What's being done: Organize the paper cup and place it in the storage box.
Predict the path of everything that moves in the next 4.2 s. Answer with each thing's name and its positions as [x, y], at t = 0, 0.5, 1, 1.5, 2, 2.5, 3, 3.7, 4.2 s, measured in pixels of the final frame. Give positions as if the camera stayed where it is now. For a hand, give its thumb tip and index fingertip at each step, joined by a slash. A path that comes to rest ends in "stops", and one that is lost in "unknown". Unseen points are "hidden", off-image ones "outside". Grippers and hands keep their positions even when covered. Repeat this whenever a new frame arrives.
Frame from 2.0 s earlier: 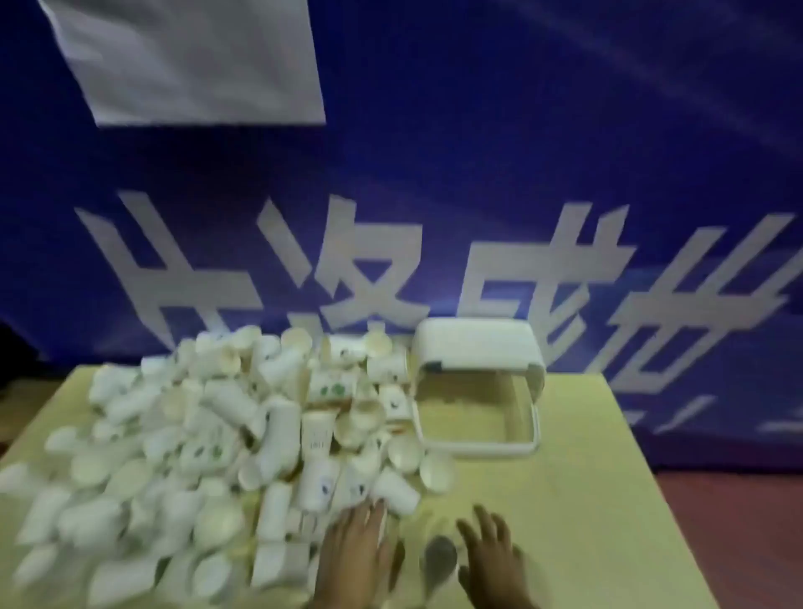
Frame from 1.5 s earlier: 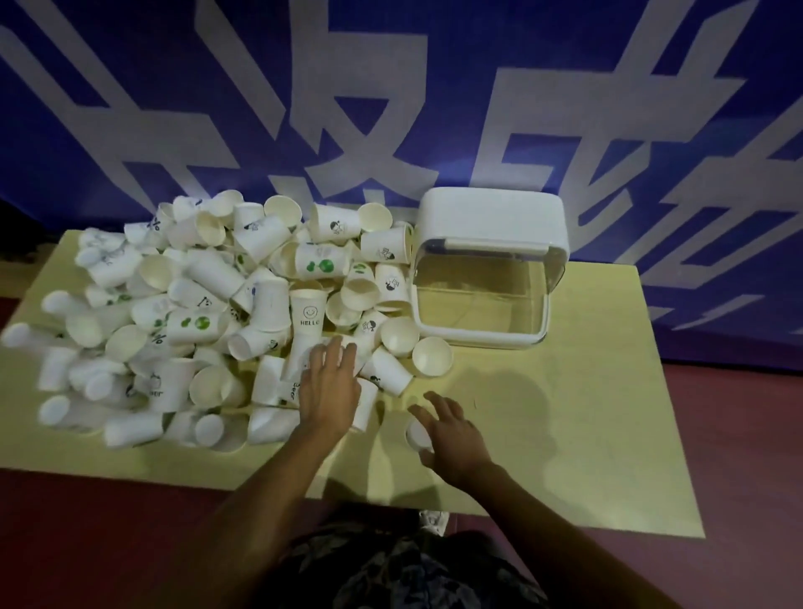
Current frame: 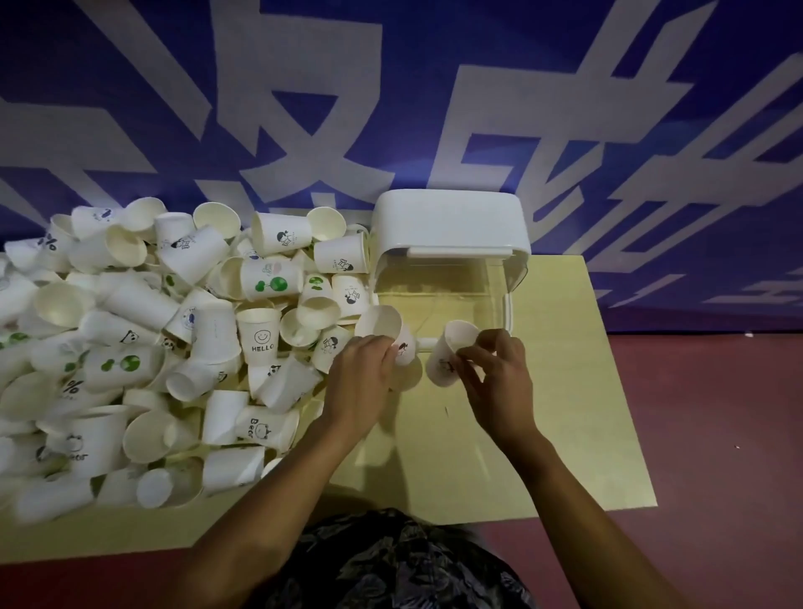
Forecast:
white paper cup with dark print: [452, 350] [511, 293] [493, 305] [489, 306] [489, 306] [489, 306] hidden hidden hidden
white paper cup with dark print: [385, 333] [432, 297] [437, 311] [435, 312] [435, 312] [435, 312] hidden hidden hidden
white paper cup: [364, 347] [364, 347] [364, 347] [365, 349] [364, 349] [407, 307] [434, 305] [433, 316] [433, 316]
white paper cup: [398, 367] [398, 367] [398, 367] [401, 367] [423, 363] [477, 320] [503, 306] [488, 311] [488, 311]
white paper cup with cartoon print: hidden hidden hidden hidden hidden hidden [358, 373] [348, 384] [341, 392]
left hand: [390, 344]/[387, 362] [436, 310]/[435, 317] [446, 323]/[443, 320] [367, 372]/[365, 355] [365, 364]/[373, 362] [409, 325]/[412, 319] [441, 313]/[442, 320] [405, 356]/[407, 347] [298, 395]/[306, 370]
right hand: [457, 358]/[459, 358] [509, 316]/[507, 321] [493, 334]/[486, 325] [422, 388]/[406, 375] [429, 385]/[419, 381] [482, 341]/[478, 338] [507, 332]/[497, 324] [456, 356]/[445, 347] [361, 399]/[337, 368]

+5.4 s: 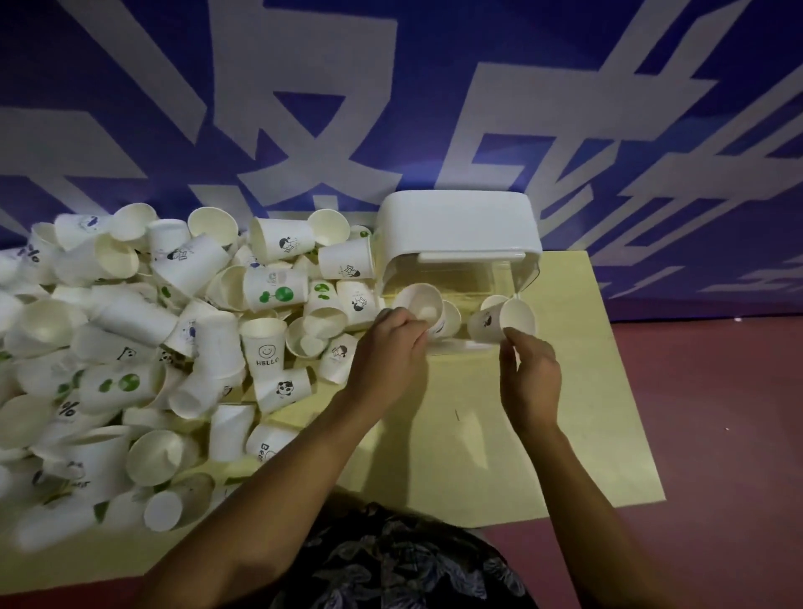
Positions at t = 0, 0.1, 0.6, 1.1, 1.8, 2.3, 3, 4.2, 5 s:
white printed paper cup: [418, 308] [433, 303] [440, 317] [438, 316] [438, 316] [438, 316] [438, 316] hidden hidden
white paper cup with cartoon print: [503, 321] [520, 309] [502, 310] [499, 313] [499, 313] [499, 313] [499, 313] hidden hidden
paper cup with HELLO smiley: hidden hidden [253, 515] [253, 515] [243, 527] [243, 512] [352, 362] [438, 314] [442, 316]
white paper cup: hidden hidden hidden [307, 498] [272, 528] [284, 519] [404, 380] [503, 312] [496, 317]
left hand: [421, 334]/[424, 331] [434, 329]/[438, 322] [437, 347]/[448, 341] [402, 372]/[405, 363] [221, 534]/[207, 512] [227, 523]/[229, 491] [359, 387]/[369, 364] [454, 329]/[458, 326] [296, 472]/[283, 442]
right hand: [510, 345]/[505, 336] [525, 335]/[519, 327] [515, 335]/[503, 333] [455, 379]/[441, 370] [299, 532]/[271, 503] [303, 531]/[305, 484] [413, 400]/[418, 389] [511, 343]/[500, 337] [368, 442]/[354, 413]

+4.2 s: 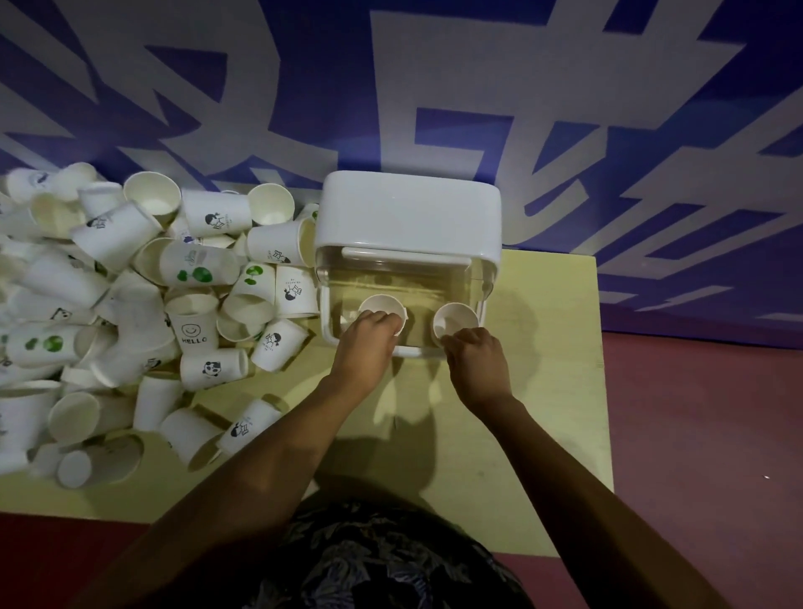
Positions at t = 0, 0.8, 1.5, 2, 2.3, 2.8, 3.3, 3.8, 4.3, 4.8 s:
paper cup with Deer print: [192, 438] [201, 433] [203, 433] [195, 418] [219, 407] [328, 314] [381, 316] [404, 316] stops
white paper cup with cartoon print: [250, 427] [250, 427] [262, 445] [266, 440] [284, 431] [427, 330] [462, 323] [452, 320] [450, 326] [450, 326]
paper cup with panda print: [213, 368] [213, 368] [213, 368] [213, 368] [213, 368] [213, 368] [213, 368] [213, 368] [215, 369] [226, 381]
paper cup with cartoon girl: [279, 344] [279, 344] [279, 344] [279, 344] [279, 344] [279, 344] [279, 344] [279, 344] [279, 344] [275, 362]
left hand: [387, 337]/[393, 333] [197, 459]/[192, 426] [164, 441]/[174, 419] [185, 457]/[196, 437] [199, 439]/[215, 423] [317, 351]/[327, 341] [379, 339]/[389, 339] [395, 339]/[403, 329] [199, 388]/[182, 378] [188, 387]/[192, 386]
right hand: [458, 359]/[447, 351] [273, 443]/[268, 409] [268, 444]/[270, 418] [258, 479]/[256, 444] [279, 462]/[278, 459] [418, 373]/[416, 355] [463, 358]/[451, 343] [446, 351]/[440, 336] [302, 370]/[308, 348] [273, 361]/[284, 359]

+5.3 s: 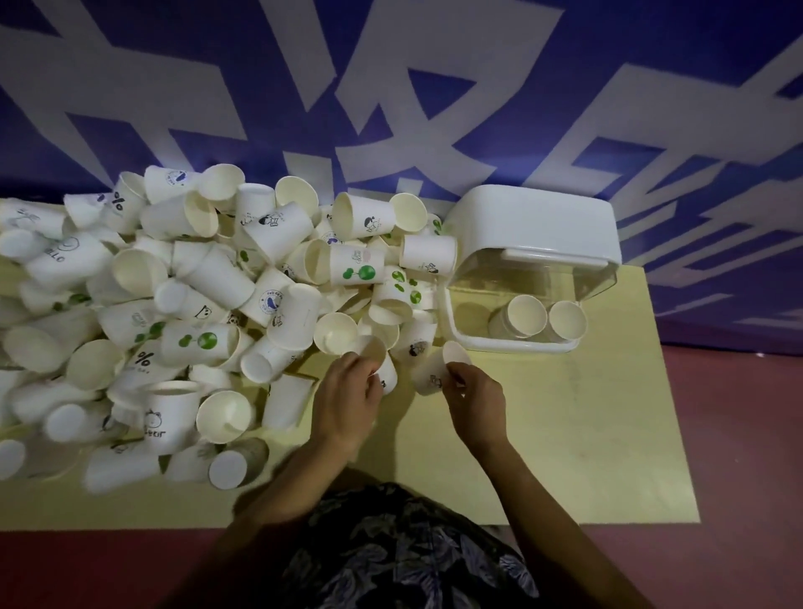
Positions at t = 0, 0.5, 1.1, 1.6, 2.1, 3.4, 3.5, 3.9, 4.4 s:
paper cup with panda print: [373, 360] [504, 303] [531, 310] [532, 314] [532, 314] [532, 314] [532, 314] hidden hidden
paper cup with cartoon girl: [439, 368] [581, 320] [577, 318] [569, 319] [569, 319] hidden hidden hidden hidden
paper cup with green print: [379, 329] [379, 329] [379, 329] [379, 329] [379, 334] [526, 287] [538, 289] [528, 306] [526, 311]
paper cup with cartoon girl: [415, 337] [415, 337] [415, 337] [415, 337] [415, 337] [608, 311] [614, 309] [588, 314] [576, 313]
left hand: [374, 378]/[375, 372] [514, 328]/[515, 321] [534, 330]/[538, 329] [483, 335]/[485, 331] [391, 358]/[389, 340] [541, 313]/[543, 305] [553, 313]/[555, 307] [547, 322]/[544, 327] [539, 324]/[536, 319]
right hand: [446, 377]/[446, 380] [583, 343]/[577, 340] [588, 346]/[576, 341] [544, 348]/[535, 341] [446, 370]/[431, 374] [612, 335]/[607, 330] [617, 333]/[612, 329] [595, 337]/[588, 340] [574, 340]/[568, 331]

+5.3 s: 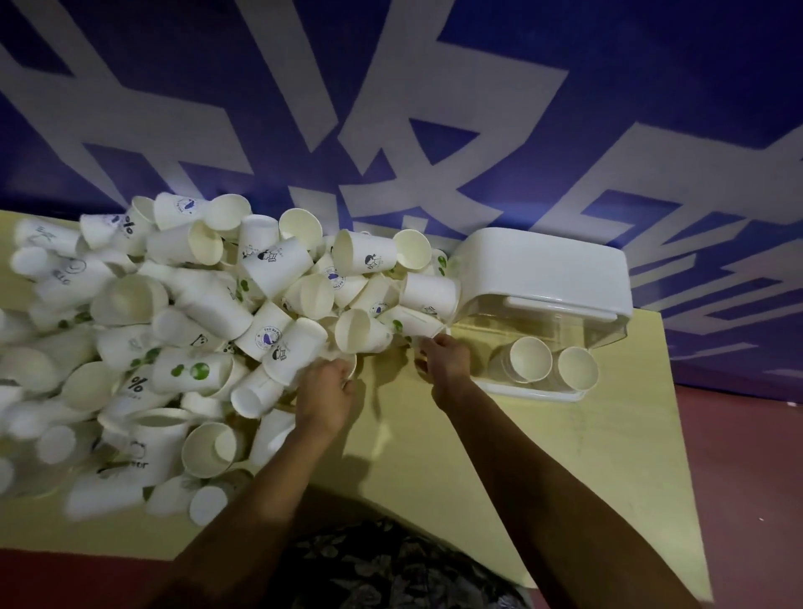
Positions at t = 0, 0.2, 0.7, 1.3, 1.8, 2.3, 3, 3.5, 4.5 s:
paper cup with HELLO smiley: [336, 364] [336, 368] [358, 380] [517, 348] [534, 351] stops
paper cup with green leaf print: [414, 324] [414, 326] [438, 377] [601, 376] [586, 368] [587, 365] [578, 373] [578, 373] hidden
plain white paper cup: [272, 438] [272, 438] [272, 438] [272, 438] [272, 438] [272, 438] [272, 438] [278, 426] [515, 351]
paper cup with blue print: hidden hidden hidden hidden hidden hidden [359, 511] [367, 476] [614, 384]
left hand: [350, 382]/[352, 379] [345, 378]/[352, 361] [360, 397]/[363, 390] [525, 377]/[528, 370] [545, 367]/[546, 366] [517, 373]/[521, 366] [338, 465]/[344, 454] [294, 451]/[303, 416] [516, 384]/[519, 378]
right hand: [418, 343]/[416, 342] [414, 342]/[412, 348] [447, 391]/[440, 394] [601, 401]/[595, 394] [596, 399]/[583, 396] [571, 392]/[566, 378] [387, 522]/[361, 493] [371, 488]/[372, 452] [615, 415]/[610, 403]

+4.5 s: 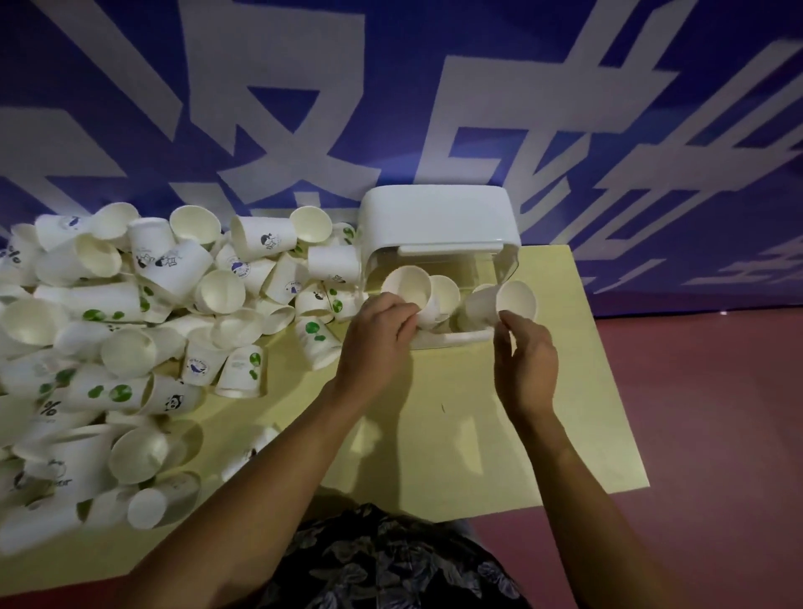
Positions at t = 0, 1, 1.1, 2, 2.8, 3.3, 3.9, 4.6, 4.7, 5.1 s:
plain white paper cup: [410, 293] [443, 296] [439, 297] [439, 297] [439, 297] [439, 297] [439, 297] hidden hidden hidden
paper cup with blue print: [504, 303] [489, 299] [491, 296] [485, 303] [485, 303] [485, 303] [485, 303] hidden hidden hidden
white paper cup with cream interior: [139, 456] [139, 456] [139, 456] [139, 456] [153, 451] [188, 437] [311, 342] [442, 286] [440, 292] [445, 293]
white paper cup with small print: [162, 502] [162, 502] [162, 502] hidden [264, 457] [269, 446] [384, 354] [506, 294] [500, 296] [491, 294]
left hand: [410, 318]/[413, 313] [444, 306]/[445, 295] [428, 309]/[431, 304] [157, 465]/[166, 451] [162, 476]/[171, 457] [192, 459]/[196, 457] [306, 360]/[310, 363] [446, 306]/[447, 307] [443, 306]/[446, 311] [433, 310]/[434, 300]
right hand: [504, 327]/[500, 319] [491, 324]/[486, 307] [482, 323]/[476, 307] [216, 577]/[217, 580] [273, 455]/[268, 427] [273, 477]/[273, 477] [387, 381]/[387, 381] [513, 322]/[505, 320] [508, 323]/[501, 325] [491, 321]/[484, 308]

